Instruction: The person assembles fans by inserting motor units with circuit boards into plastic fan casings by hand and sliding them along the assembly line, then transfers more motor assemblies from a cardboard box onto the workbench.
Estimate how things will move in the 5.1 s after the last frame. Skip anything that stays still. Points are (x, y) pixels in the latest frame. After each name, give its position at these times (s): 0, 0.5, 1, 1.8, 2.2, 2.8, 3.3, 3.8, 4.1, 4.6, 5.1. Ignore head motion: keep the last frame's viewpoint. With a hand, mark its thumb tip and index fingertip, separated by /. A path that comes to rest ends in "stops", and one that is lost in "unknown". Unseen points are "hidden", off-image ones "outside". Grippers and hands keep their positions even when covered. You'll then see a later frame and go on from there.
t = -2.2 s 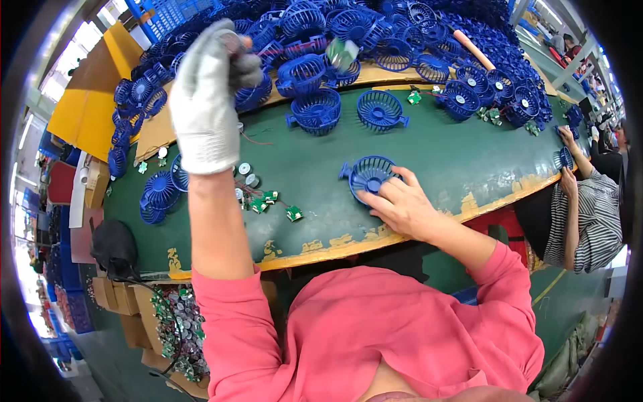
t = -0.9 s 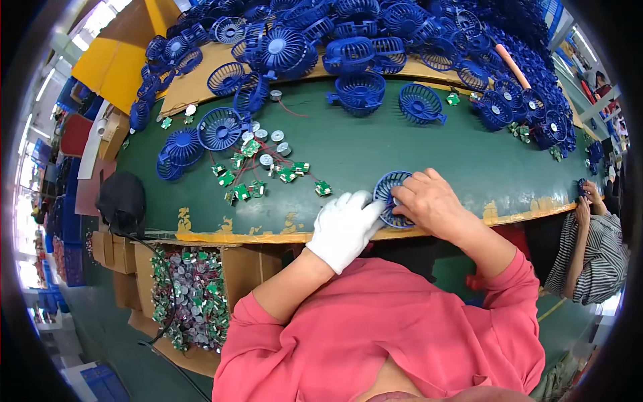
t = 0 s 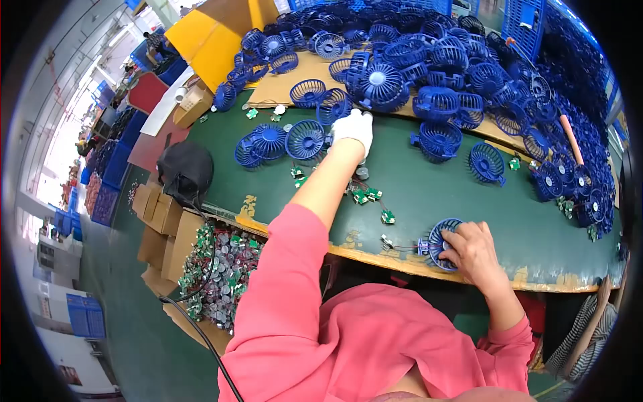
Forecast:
blue fan casing: (486, 163) (486, 163) (486, 163) (486, 163) (486, 163) (486, 163) (486, 163) (486, 163) (486, 163) (507, 176) (511, 196)
blue fan casing: (267, 141) (267, 141) (267, 141) (256, 132) (341, 137) (430, 145) stops
blue fan casing: (248, 154) (248, 154) (248, 154) (297, 149) (320, 148) (451, 166) stops
small motor with loose wires: (364, 115) (320, 89) (214, 107) hidden hidden hidden hidden hidden hidden hidden hidden
motor with green circuit board: hidden hidden hidden hidden hidden hidden (435, 201) (450, 269) (435, 269) (384, 227) (376, 228)
left hand: (363, 126)/(366, 118) (317, 90)/(327, 84) (221, 100)/(220, 101) (257, 107)/(255, 101) (293, 93)/(286, 96) (361, 51)/(360, 48) (450, 177)/(461, 169) (442, 268)/(468, 248) (432, 292)/(448, 251) (399, 236)/(397, 230) (388, 239)/(384, 228)
right hand: (442, 256)/(445, 235) (442, 254)/(446, 231) (447, 249)/(449, 230) (437, 263)/(453, 232) (438, 265)/(451, 237) (437, 265)/(451, 238) (454, 256)/(485, 212) (450, 279)/(449, 259) (439, 280)/(446, 266) (523, 192)/(519, 175) (510, 206)/(505, 199)

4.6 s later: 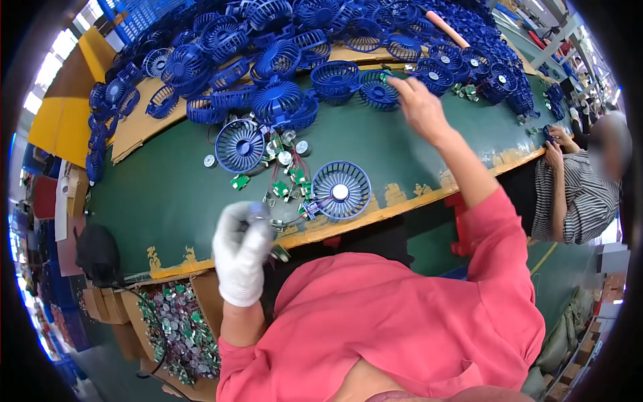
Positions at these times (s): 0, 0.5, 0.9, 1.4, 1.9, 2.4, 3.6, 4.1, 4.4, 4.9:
blue fan casing: (380, 90) (393, 108) (402, 130) (339, 186) (331, 185) (330, 189) (326, 195) stops
blue fan casing: (335, 78) (335, 78) (335, 78) (335, 78) (335, 78) (335, 78) (335, 78) (339, 74) (331, 172) (326, 179)
blue fan casing: (240, 146) (240, 146) (240, 146) (240, 146) (240, 146) (240, 146) (188, 148) (119, 185) stops
motor with green circuit board: (257, 213) (252, 218) (267, 217) (279, 220) (340, 195) (343, 191) (343, 189) (343, 189) hidden hidden
motor with green circuit board: (209, 160) (209, 160) (209, 160) (209, 160) (209, 160) (209, 160) (134, 148) (139, 131) (165, 156) (307, 209)
left hand: (262, 219)/(261, 213) (256, 227)/(247, 218) (271, 228)/(260, 219) (273, 229)/(267, 218) (329, 230)/(323, 205) (322, 219)/(317, 201) (145, 136)/(137, 140) (139, 127)/(131, 120) (145, 159)/(149, 130) (340, 219)/(307, 165)
right hand: (404, 98)/(391, 83) (396, 118)/(386, 114) (397, 156)/(401, 144) (360, 225)/(348, 209) (335, 208)/(328, 185) (343, 200)/(341, 187) (358, 69)/(351, 58) (356, 85)/(357, 76) (338, 210)/(334, 199) (327, 237)/(304, 204)

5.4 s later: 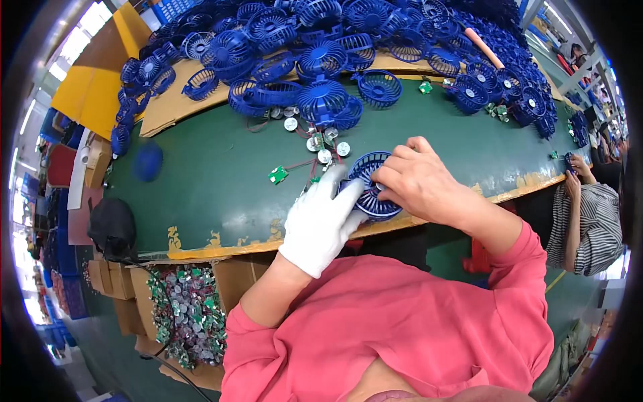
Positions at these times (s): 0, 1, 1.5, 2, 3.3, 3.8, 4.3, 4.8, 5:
blue fan casing: (380, 88) (380, 88) (380, 88) (382, 96) (379, 181) (386, 179) (400, 185) (380, 181) (377, 183)
motor with green circuit board: hidden hidden hidden (248, 154) (173, 144) (183, 132) (382, 186) (387, 182) (381, 185)
left hand: (361, 218)/(357, 183) (357, 217)/(359, 199) (288, 162)/(286, 157) (253, 160)/(252, 155) (179, 134)/(184, 133) (175, 142)/(180, 116) (351, 207)/(342, 148) (360, 202)/(356, 146) (358, 216)/(357, 177)
right hand: (382, 196)/(387, 183) (380, 204)/(384, 190) (387, 163)/(379, 140) (377, 119)/(372, 98) (391, 229)/(390, 204) (390, 222)/(389, 192) (368, 217)/(363, 155) (377, 196)/(375, 174) (385, 195)/(379, 178)

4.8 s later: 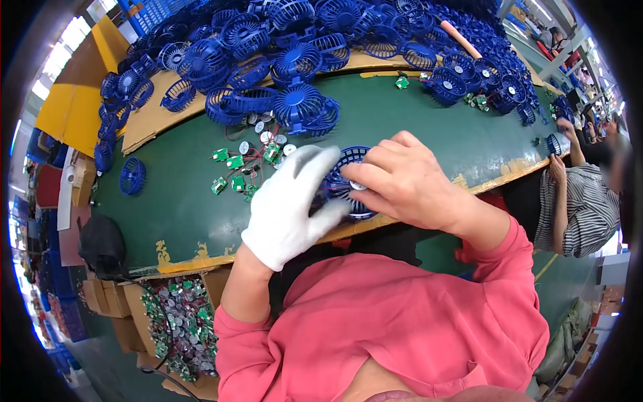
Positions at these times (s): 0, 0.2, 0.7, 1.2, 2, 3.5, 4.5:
blue fan casing: (354, 181) (354, 183) (354, 184) (370, 183) (497, 98) stops
blue fan casing: hidden hidden hidden hidden hidden (357, 173) (353, 188)
motor with green circuit board: (358, 182) (358, 184) (358, 187) hidden hidden (504, 100) (504, 100)
motor with green circuit board: hidden hidden hidden hidden hidden (250, 138) (171, 146)
left hand: (340, 203)/(331, 147) (340, 217)/(336, 178) (330, 217)/(336, 194) (348, 219)/(333, 145) (350, 212)/(347, 178) (260, 131)/(257, 123) (181, 141)/(168, 134)
right hand: (356, 196)/(353, 174) (365, 193)/(358, 177) (360, 199)/(364, 190) (355, 222)/(350, 187) (499, 116)/(502, 88) (365, 159)/(358, 139) (360, 169)/(353, 158)

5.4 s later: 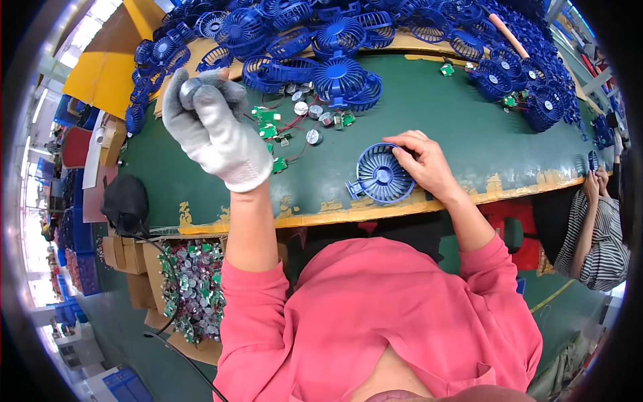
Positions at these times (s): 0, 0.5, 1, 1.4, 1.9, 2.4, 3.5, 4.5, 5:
blue fan casing: (385, 173) (383, 174) (379, 175) (370, 175) (363, 177) (367, 184) stops
blue fan casing: (340, 79) (340, 79) (340, 79) (340, 79) (340, 79) (334, 83) (386, 157) (373, 173) (372, 174)
motor with green circuit board: (192, 93) (359, 190) (382, 176) (376, 178) (373, 180) (374, 178) hidden hidden hidden
motor with green circuit board: hidden hidden hidden hidden hidden (302, 100) (290, 148) (374, 176) (374, 177)
left hand: (208, 83)/(187, 70) (363, 198)/(363, 189) (368, 203)/(367, 177) (351, 196)/(353, 182) (337, 174)/(336, 160) (328, 125)/(322, 116) (289, 151)/(291, 129) (352, 204)/(352, 178) (346, 201)/(348, 183)
right hand: (396, 151)/(387, 142) (377, 194)/(376, 158) (385, 178)/(381, 161) (378, 188)/(372, 171) (374, 189)/(364, 166) (355, 102)/(322, 69) (371, 130)/(370, 120) (380, 188)/(373, 171) (375, 192)/(372, 175)

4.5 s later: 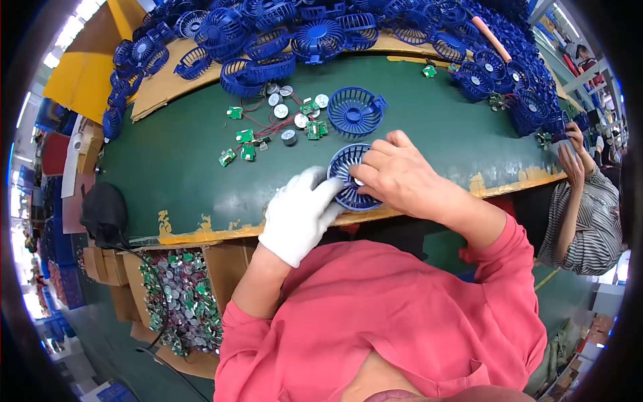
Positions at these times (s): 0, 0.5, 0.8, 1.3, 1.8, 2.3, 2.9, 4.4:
blue fan casing: (355, 112) (355, 112) (355, 112) (383, 103) (371, 171) (363, 174) (363, 174) (356, 175)
motor with green circuit board: (289, 137) (289, 137) (287, 138) (289, 55) (176, 71) (323, 193) (371, 179) (361, 177)
left hand: (337, 209)/(338, 182) (332, 206)/(334, 187) (286, 153)/(284, 139) (281, 66)/(281, 72) (164, 67)/(175, 62) (316, 191)/(327, 179) (284, 329)/(337, 204) (330, 206)/(334, 182)
right hand: (365, 191)/(359, 174) (360, 195)/(357, 179) (382, 142)/(371, 118) (403, 119)/(405, 120) (384, 153)/(379, 151) (364, 154)/(344, 141) (371, 203)/(349, 166) (365, 185)/(357, 167)

